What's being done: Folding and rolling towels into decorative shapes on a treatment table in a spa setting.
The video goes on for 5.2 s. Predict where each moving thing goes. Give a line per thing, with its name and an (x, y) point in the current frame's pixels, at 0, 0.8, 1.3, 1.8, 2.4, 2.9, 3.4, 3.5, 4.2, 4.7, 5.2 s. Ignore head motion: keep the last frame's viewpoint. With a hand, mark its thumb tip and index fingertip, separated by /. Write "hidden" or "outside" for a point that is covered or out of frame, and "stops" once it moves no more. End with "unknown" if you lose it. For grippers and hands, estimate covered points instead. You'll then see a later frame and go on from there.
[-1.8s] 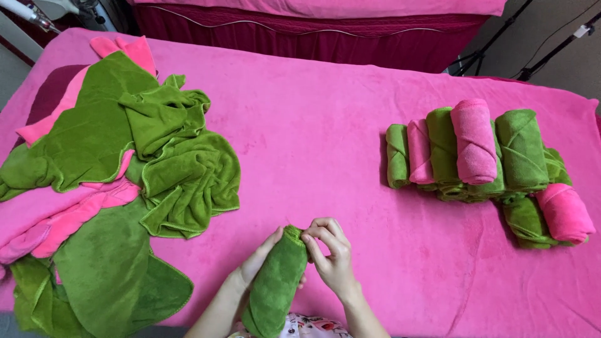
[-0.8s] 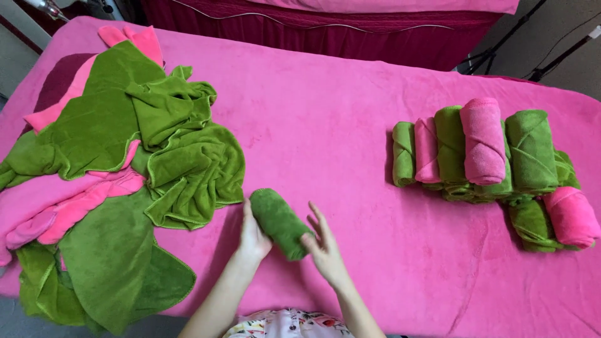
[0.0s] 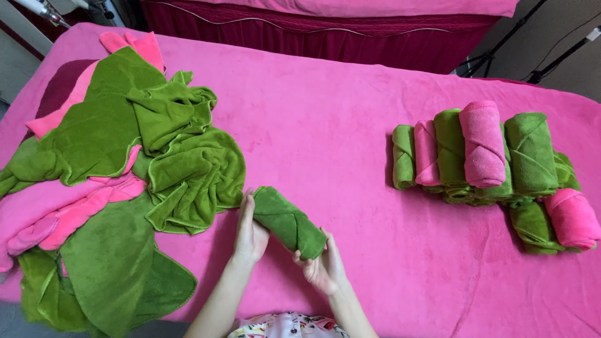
rolled dark green towel: (288, 223) (280, 234) (493, 171) (523, 140) (520, 149) stops
left hand: (247, 198)/(254, 187) (251, 201)/(254, 198) (264, 226)/(271, 220) (266, 234)/(270, 226) (271, 239)/(274, 232) (270, 239)/(274, 234) (268, 240)/(273, 237) (268, 241)/(273, 237) (266, 246)/(274, 243) stops
right hand: (323, 229)/(297, 227) (295, 260)/(302, 235) (489, 205)/(517, 196) (521, 154)/(550, 148) (535, 203)/(581, 226) (531, 190)/(523, 200) (524, 219)/(500, 209) (517, 221)/(502, 217) (365, 177)/(370, 168) (376, 160)/(395, 146) (343, 197)/(352, 181)

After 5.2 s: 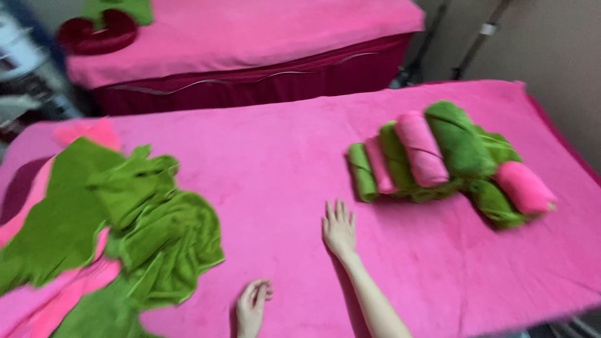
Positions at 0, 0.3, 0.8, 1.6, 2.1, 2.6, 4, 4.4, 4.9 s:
olive green towel: (173, 245) (173, 245) (185, 245) (254, 279) (252, 277) (278, 282) (270, 172) (285, 151) (280, 176)
left hand: (263, 285)/(268, 281) (174, 254)/(173, 245) (221, 262)/(226, 267) (255, 288)/(245, 288) (273, 293)/(266, 283) (214, 290)/(215, 296) (268, 276)/(284, 266) (282, 283)/(289, 275) (254, 265)/(256, 256)
right hand: (323, 218)/(328, 201) (318, 244)/(320, 224) (318, 247)/(322, 226) (298, 275)/(298, 277) (279, 293)/(282, 292) (342, 252)/(342, 251) (299, 118)/(296, 91) (297, 226)/(310, 200) (288, 231)/(279, 221)

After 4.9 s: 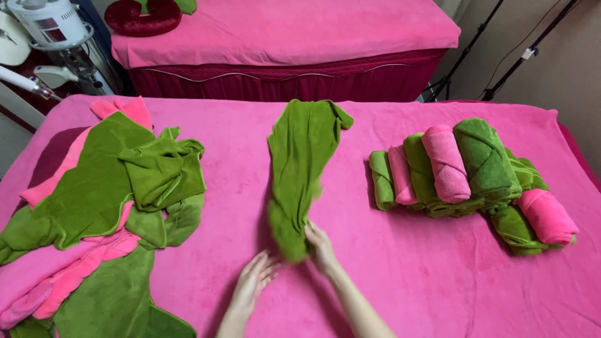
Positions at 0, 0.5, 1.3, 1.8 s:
olive green towel: (300, 174) (301, 205) (296, 210) (289, 223)
left hand: (266, 257)/(268, 249) (269, 264)/(266, 253) (259, 298)/(263, 292) (221, 304)/(205, 289)
right hand: (303, 229)/(295, 218) (351, 288)/(343, 265) (323, 295)/(333, 266) (352, 296)/(357, 286)

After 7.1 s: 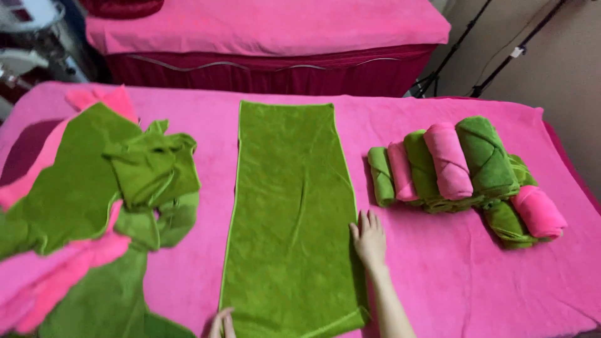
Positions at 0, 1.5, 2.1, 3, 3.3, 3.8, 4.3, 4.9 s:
olive green towel: (292, 216) (295, 219) (289, 210) (282, 204) (285, 203) (286, 203) (286, 205) (291, 200)
left hand: (227, 315)/(234, 309) outside/(246, 330) outside outside outside outside outside outside
right hand: (352, 224)/(364, 210) outside (331, 253)/(333, 256) (237, 205)/(237, 206) (233, 206)/(235, 207) (236, 205)/(238, 204) (331, 197)/(333, 192) (346, 208)/(347, 203)

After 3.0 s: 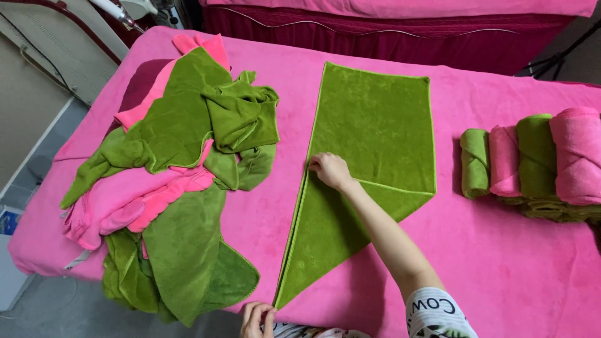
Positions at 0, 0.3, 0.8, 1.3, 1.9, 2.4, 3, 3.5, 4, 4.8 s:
left hand: (274, 308)/(275, 309) (274, 308)/(273, 310) (271, 307)/(273, 314) (274, 303)/(271, 302) (273, 295)/(267, 291) (274, 299)/(267, 294) (351, 219)/(342, 197) (361, 210)/(355, 187) (332, 159)/(323, 142) (371, 209)/(367, 189)
right hand: (312, 166)/(311, 167) (307, 166)/(309, 168) (310, 166)/(313, 166) (411, 177)/(414, 173) (427, 192)/(428, 186) (434, 189)/(436, 187) (359, 233)/(353, 214) (394, 202)/(402, 185) (402, 201)/(409, 182) (431, 192)/(437, 190)

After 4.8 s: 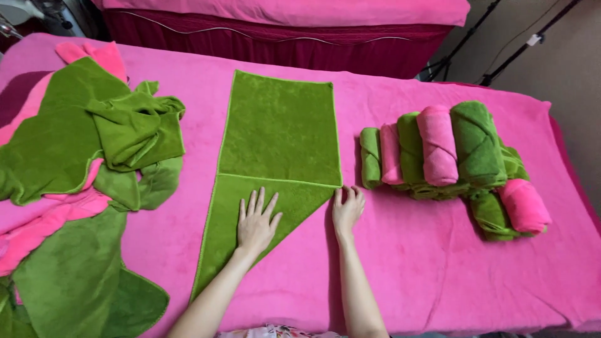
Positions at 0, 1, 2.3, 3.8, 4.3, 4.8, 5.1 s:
olive green towel: (275, 177) (253, 171) (244, 174) (261, 154) (266, 164) (246, 171) (246, 171)
left hand: (282, 214)/(278, 195) (276, 219)/(275, 200) (275, 226)/(268, 225) unknown
right hand: (339, 189)/(344, 187) (274, 140)/(277, 141) (220, 185)/(225, 182) (258, 65)/(254, 64) (245, 76)/(246, 76) (282, 143)/(283, 139) (331, 222)/(333, 212)

